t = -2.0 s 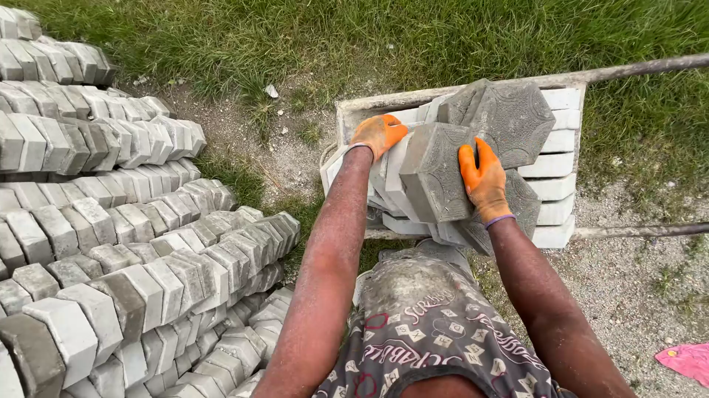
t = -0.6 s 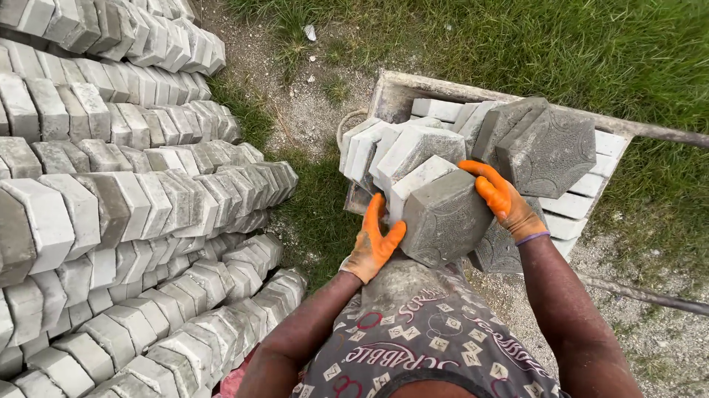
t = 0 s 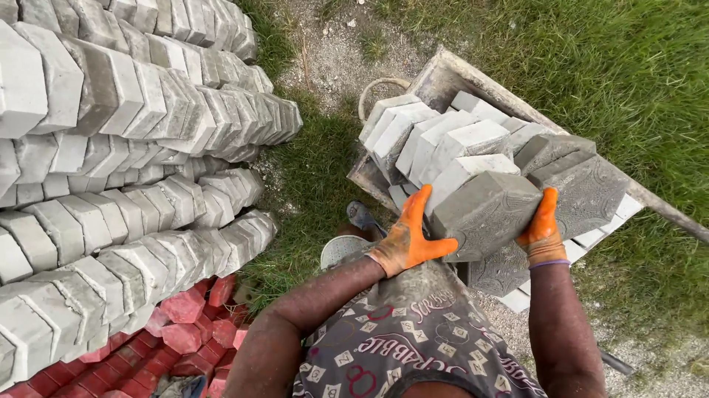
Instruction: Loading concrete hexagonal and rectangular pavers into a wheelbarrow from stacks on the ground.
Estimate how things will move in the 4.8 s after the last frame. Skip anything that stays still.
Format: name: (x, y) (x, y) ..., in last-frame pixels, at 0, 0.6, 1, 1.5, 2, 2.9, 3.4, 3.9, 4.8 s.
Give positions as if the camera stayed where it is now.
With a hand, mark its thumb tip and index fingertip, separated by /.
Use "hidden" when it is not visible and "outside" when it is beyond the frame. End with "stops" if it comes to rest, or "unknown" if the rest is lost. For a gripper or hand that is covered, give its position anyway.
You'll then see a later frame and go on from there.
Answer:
pair of hexagonal pavers, dark and white: (481, 210) (475, 203) (367, 209) (349, 213) (326, 185) (281, 164) stops
pair of light gray hexagonal pavers: (460, 150) (460, 150) (460, 150) (460, 150) (460, 150) (460, 150) (460, 150) (452, 135) (442, 145)
left hand: (452, 245)/(423, 186) (391, 244)/(383, 189) (286, 241)/(287, 220) (293, 224)/(299, 220) (277, 201)/(283, 199) (322, 199)/(321, 198) (351, 164)/(336, 134) (451, 136)/(429, 101) (419, 181)/(391, 138)
right hand: (552, 185)/(512, 177) (526, 195)/(491, 173) (362, 177)/(352, 188) (331, 180)/(332, 194) (300, 155)/(306, 167) (345, 201)/(348, 194) (434, 192)/(436, 181) (478, 113)/(498, 100) (478, 105)/(464, 104)

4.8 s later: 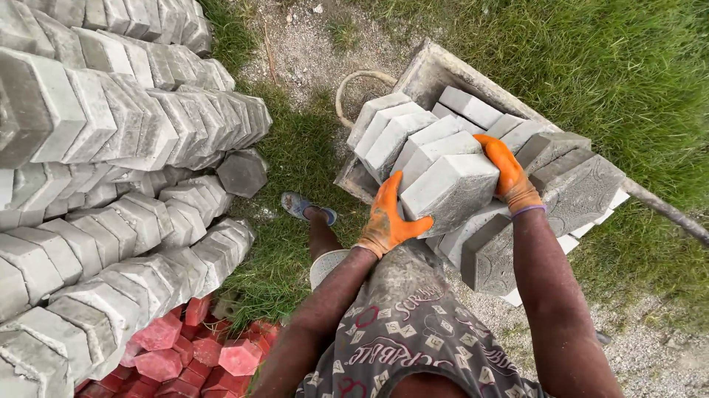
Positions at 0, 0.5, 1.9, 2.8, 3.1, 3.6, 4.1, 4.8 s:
pair of light gray hexagonal pavers: (449, 184) (464, 181) (263, 195) (248, 169) stops
pair of light gray hexagonal pavers: (432, 144) (432, 144) (432, 144) (432, 144) (432, 144) (448, 157) (437, 153) (432, 176)
left hand: (427, 223)/(395, 173) (422, 226)/(398, 172) (223, 218)/(229, 213) (320, 231)/(316, 222) (350, 222)/(331, 195) (445, 168)/(404, 123) (432, 176)/(404, 129) (419, 204)/(385, 161)
right hand: (489, 145)/(470, 140) (492, 148)/(495, 147) (239, 168)/(247, 180) (351, 233)/(352, 222) (427, 217)/(430, 203) (469, 128)/(467, 118) (467, 120)/(461, 114) (462, 151)/(454, 140)

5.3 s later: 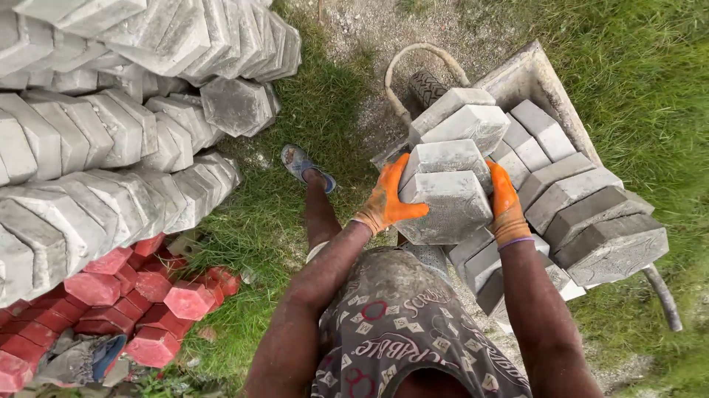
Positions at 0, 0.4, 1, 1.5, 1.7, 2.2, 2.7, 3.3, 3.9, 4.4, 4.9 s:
pair of light gray hexagonal pavers: (445, 195) (378, 233) (282, 229) (233, 165) (188, 138) (190, 119) (190, 119) (190, 119) (190, 119) (190, 119) hidden
pair of light gray hexagonal pavers: (459, 119) (459, 119) (459, 119) (459, 119) (459, 119) (459, 119) (459, 119) (417, 125) (421, 154) (284, 206) (129, 112)
left hand: (425, 210)/(405, 154) (324, 230)/(329, 212) (229, 244)/(240, 230) (192, 180)/(207, 172) (137, 169)/(153, 161) (250, 209)/(259, 204) (304, 179)/(287, 158) (407, 140)/(385, 86) (393, 135)/(397, 113) (244, 199)/(258, 188) (82, 151)/(74, 150)
right hand: (495, 163)/(476, 155) (402, 183)/(391, 184) (289, 187)/(285, 190) (217, 127)/(218, 131) (182, 113)/(194, 115) (292, 195)/(291, 190) (385, 182)/(387, 172) (461, 90)/(453, 85) (467, 113)/(443, 120) (305, 160)/(301, 174) (208, 94)/(212, 97)

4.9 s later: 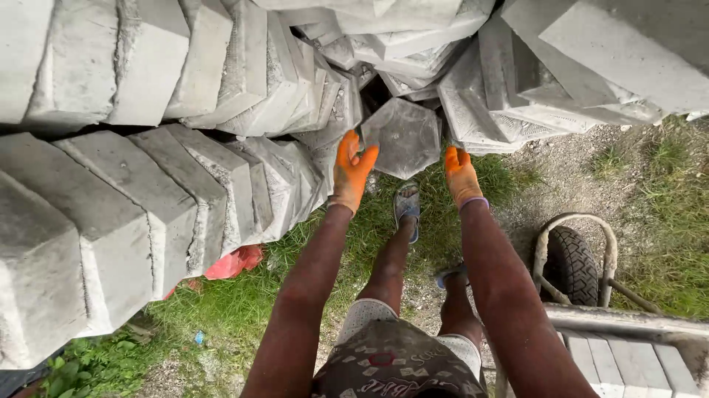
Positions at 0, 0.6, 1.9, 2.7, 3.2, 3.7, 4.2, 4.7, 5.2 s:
left hand: (374, 150)/(353, 130) (422, 271)/(411, 249) outside outside outside outside/(596, 397) outside/(587, 391) outside (463, 336)/(466, 339)
right hand: (459, 158)/(452, 157) (501, 331)/(504, 325) outside outside outside outside outside outside (540, 366)/(510, 360)

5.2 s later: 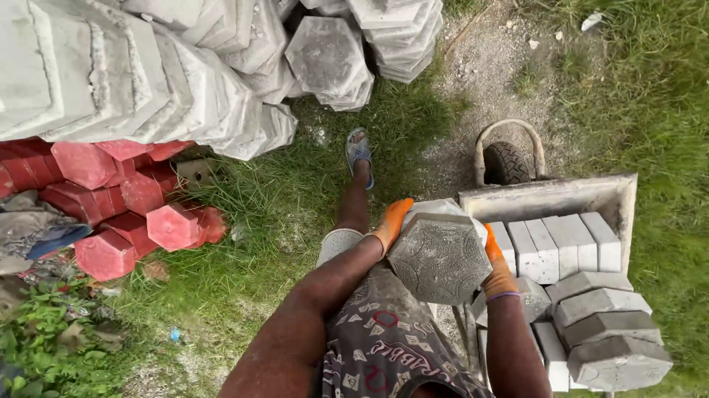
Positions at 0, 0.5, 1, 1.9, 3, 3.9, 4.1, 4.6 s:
bunch of hexagonal pavers, dark and white: (440, 252) (345, 130) (287, 69) (308, 55) (345, 73) stops
pair of dark gray hexagonal pavers: (616, 354) (616, 354) (616, 354) (616, 354) (616, 354) outside outside outside
left hand: (410, 202)/(415, 209) (294, 95)/(312, 108) (338, 100)/(305, 79) (316, 84)/(294, 91) (404, 167)/(392, 159) outside outside outside
right hand: (481, 215)/(456, 218) (384, 96)/(373, 105) (379, 113)/(394, 120) (457, 218)/(460, 222) (512, 266)/(506, 263) outside/(686, 361) outside/(689, 362) (679, 362)/(672, 339)

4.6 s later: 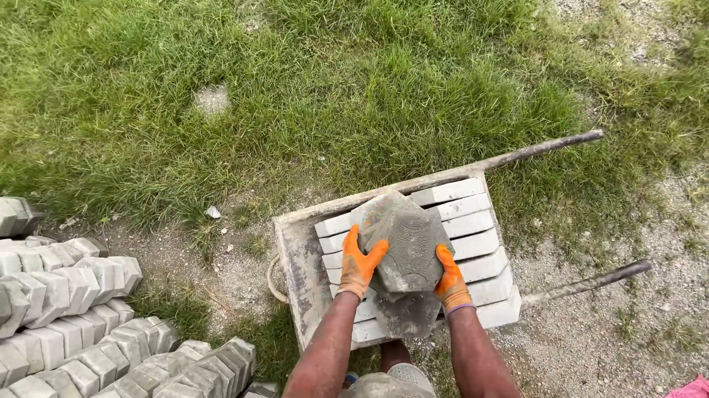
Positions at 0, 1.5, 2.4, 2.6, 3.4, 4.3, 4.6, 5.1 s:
pair of dark gray hexagonal pavers: (403, 243) outside outside outside outside outside outside hidden
pair of light gray hexagonal pavers: (387, 282) (387, 282) (387, 282) (387, 282) (387, 282) (375, 279) (377, 274) (349, 265)
left hand: (386, 245)/(365, 226) outside outside outside outside (347, 275)/(324, 254) (355, 272)/(324, 246) (323, 259)/(304, 242)
right hand: (442, 245)/(428, 239) outside outside outside outside/(346, 396) (400, 280)/(391, 276) (402, 269)/(394, 267) (388, 242)/(372, 249)

